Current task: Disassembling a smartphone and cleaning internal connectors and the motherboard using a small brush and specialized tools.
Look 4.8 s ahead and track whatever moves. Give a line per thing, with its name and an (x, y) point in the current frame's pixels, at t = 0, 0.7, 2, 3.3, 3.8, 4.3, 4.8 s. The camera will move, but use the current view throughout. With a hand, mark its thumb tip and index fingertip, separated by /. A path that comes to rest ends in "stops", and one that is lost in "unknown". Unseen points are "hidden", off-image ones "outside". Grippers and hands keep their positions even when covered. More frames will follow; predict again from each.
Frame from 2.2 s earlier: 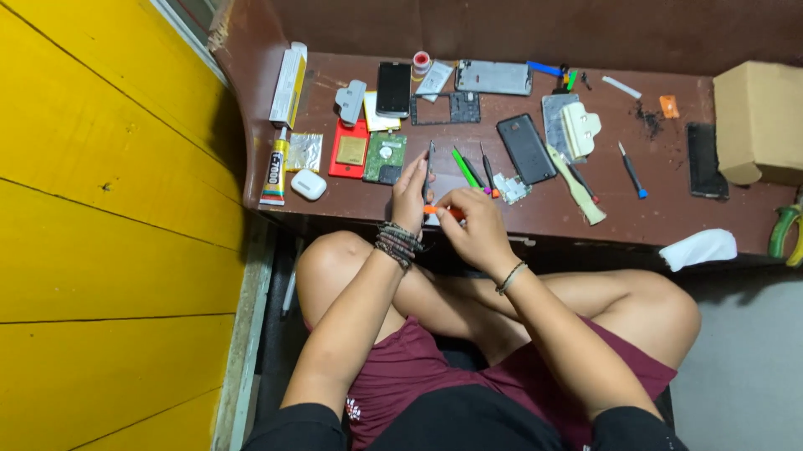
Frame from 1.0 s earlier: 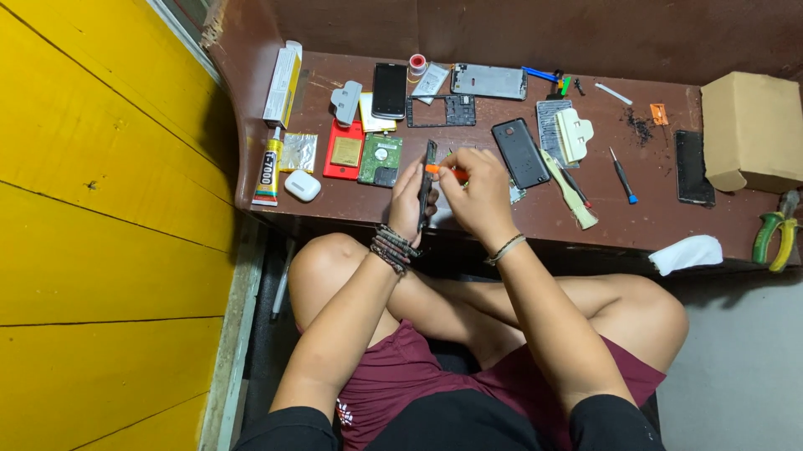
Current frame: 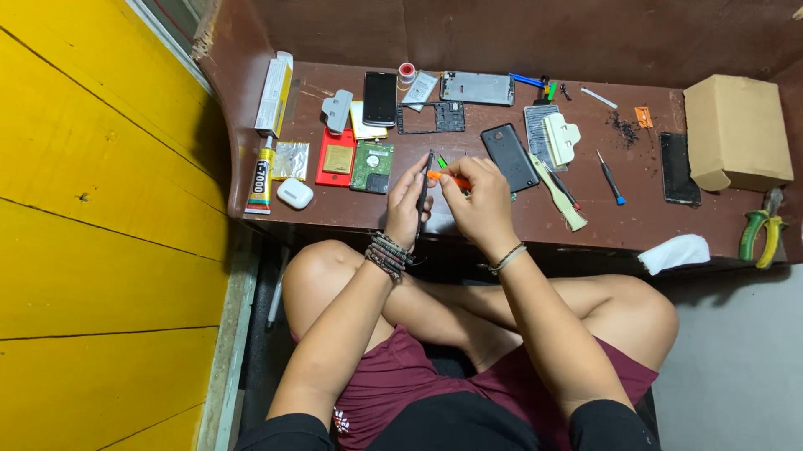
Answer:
opened black smartphone: (424, 192) (410, 189) (471, 183) (456, 184) stops
orange plastic pry tool: (449, 180) (431, 233) (531, 202) (456, 207) (458, 207) (464, 206) (467, 206)
left hand: (417, 174)/(423, 155) (403, 166)/(404, 152) (441, 187)/(450, 179) (440, 192)/(452, 178) (440, 196)/(454, 181) (443, 196)/(455, 183) (444, 196)/(454, 188)
right hand: (445, 178)/(443, 179) (425, 236)/(427, 234) (515, 188)/(522, 170) (451, 208)/(446, 196) (451, 206)/(446, 195) (457, 206)/(451, 197) (459, 205)/(455, 195)

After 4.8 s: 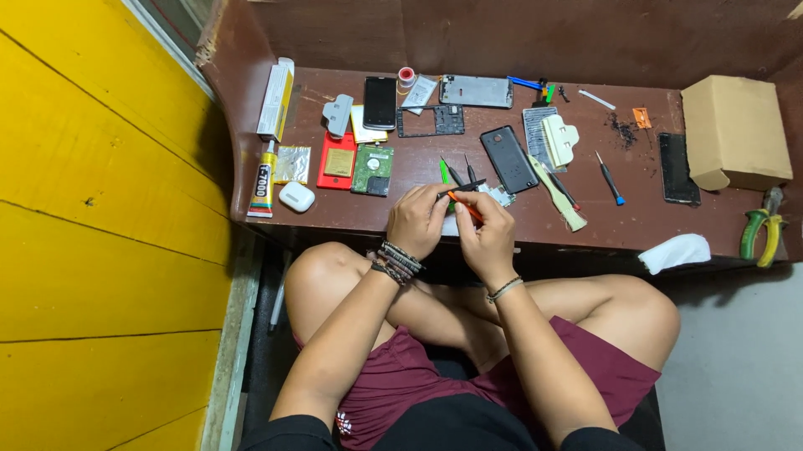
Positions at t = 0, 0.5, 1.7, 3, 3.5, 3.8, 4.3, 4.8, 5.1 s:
orange plastic pry tool: (467, 207) (504, 209) (470, 217) (479, 215) (482, 210) (479, 214) (484, 210) stops
left hand: (444, 197)/(453, 188) (429, 188)/(439, 180) (450, 202)/(460, 196) stops
right hand: (458, 206)/(454, 196) (497, 203)/(496, 191) (463, 214)/(458, 201) (471, 206)/(464, 195) (472, 206)/(466, 195) (468, 210)/(462, 199) (473, 207)/(466, 197) (477, 208)/(470, 198) (480, 208)/(473, 197)

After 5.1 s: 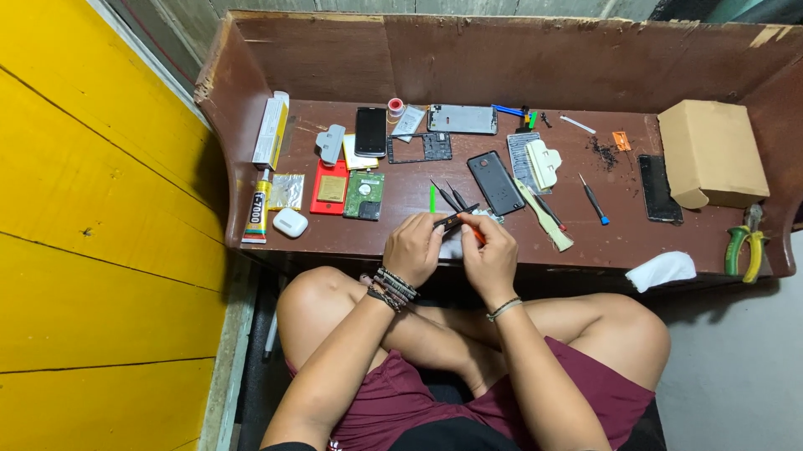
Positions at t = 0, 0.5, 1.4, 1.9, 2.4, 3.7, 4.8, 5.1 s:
orange plastic pry tool: (476, 232) (477, 231) (481, 228) (486, 227) (488, 225) (489, 223) (477, 229) (461, 239)
right hand: (467, 228)/(460, 218) (469, 228)/(461, 218) (471, 226)/(465, 214) (475, 224)/(469, 213) (476, 223)/(470, 211) (480, 220)/(475, 208) (466, 227)/(459, 215) (452, 234)/(445, 221)

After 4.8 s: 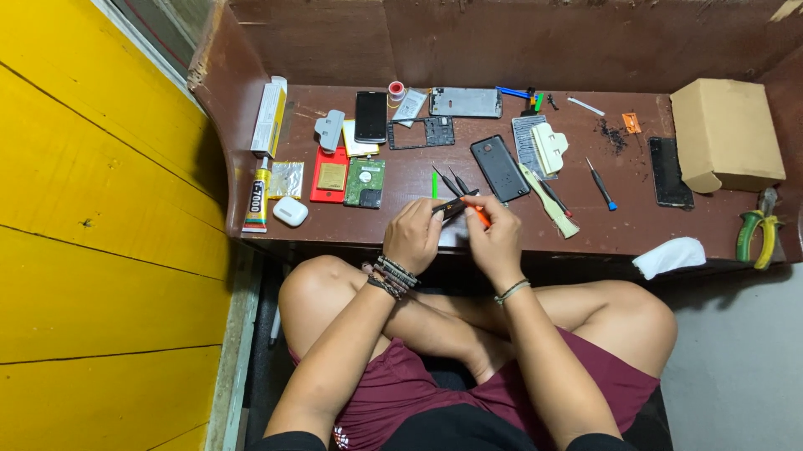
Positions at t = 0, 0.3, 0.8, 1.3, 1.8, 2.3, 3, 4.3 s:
orange plastic pry tool: (481, 215) (464, 226) (463, 224) (461, 221) (458, 225) (456, 229) (479, 217) (494, 209)
right hand: (470, 213)/(463, 201) (455, 221)/(448, 208) (450, 222)/(444, 210) (451, 223)/(445, 212) (448, 221)/(441, 210) (445, 224)/(437, 213) (465, 214)/(459, 204) (480, 206)/(476, 194)

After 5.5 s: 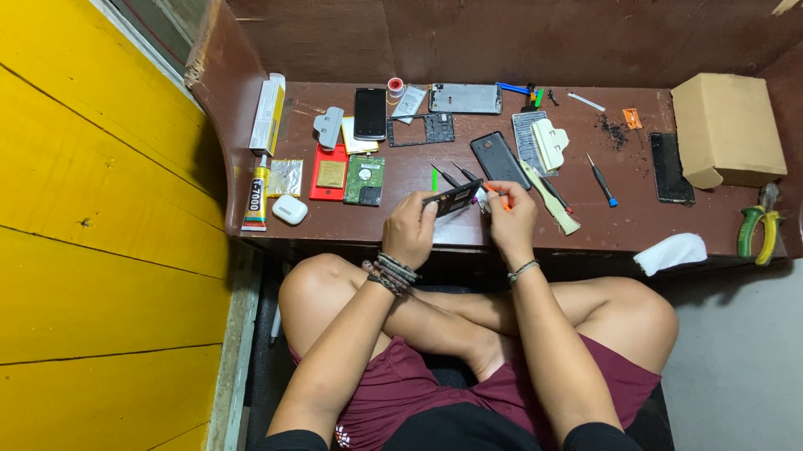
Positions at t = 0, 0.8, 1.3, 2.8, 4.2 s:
orange plastic pry tool: (503, 204) (491, 196) (487, 204) (459, 216) (459, 214)
left hand: (431, 202)/(438, 198) (449, 214)/(446, 198) (435, 203)/(437, 201) stops
right hand: (494, 195)/(490, 185) (479, 189)/(480, 204) (474, 198)/(468, 181) (445, 209)/(443, 197) (451, 208)/(447, 196)

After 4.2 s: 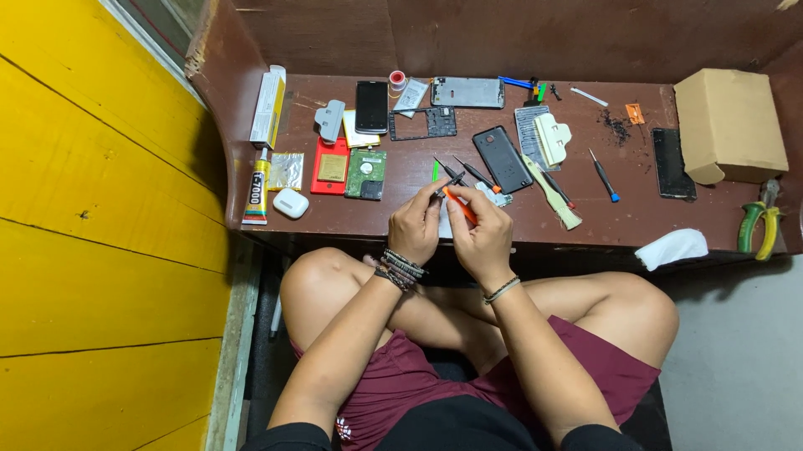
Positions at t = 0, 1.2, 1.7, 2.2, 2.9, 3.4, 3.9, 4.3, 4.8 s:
opened black smartphone: (445, 188) (445, 191) (445, 192) (446, 191) (444, 192) (446, 194) (424, 193) (391, 187) (392, 192)
orange plastic pry tool: (460, 207) (472, 203) (465, 209) (479, 199) (481, 197) (489, 198) (484, 193) (483, 210) (458, 214)
left hand: (434, 201)/(446, 183) (437, 200)/(447, 184) (437, 201)/(447, 184) (437, 201)/(448, 185) (437, 200)/(447, 185) (436, 200)/(447, 185) (414, 188)/(420, 174) (375, 168)/(371, 153) (386, 171)/(376, 155)
right hand: (452, 200)/(449, 189) (462, 199)/(459, 188) (457, 200)/(454, 189) (470, 193)/(466, 180) (470, 192)/(467, 179) (476, 191)/(475, 178) (485, 200)/(482, 191) (475, 213)/(479, 210) (456, 228)/(456, 218)

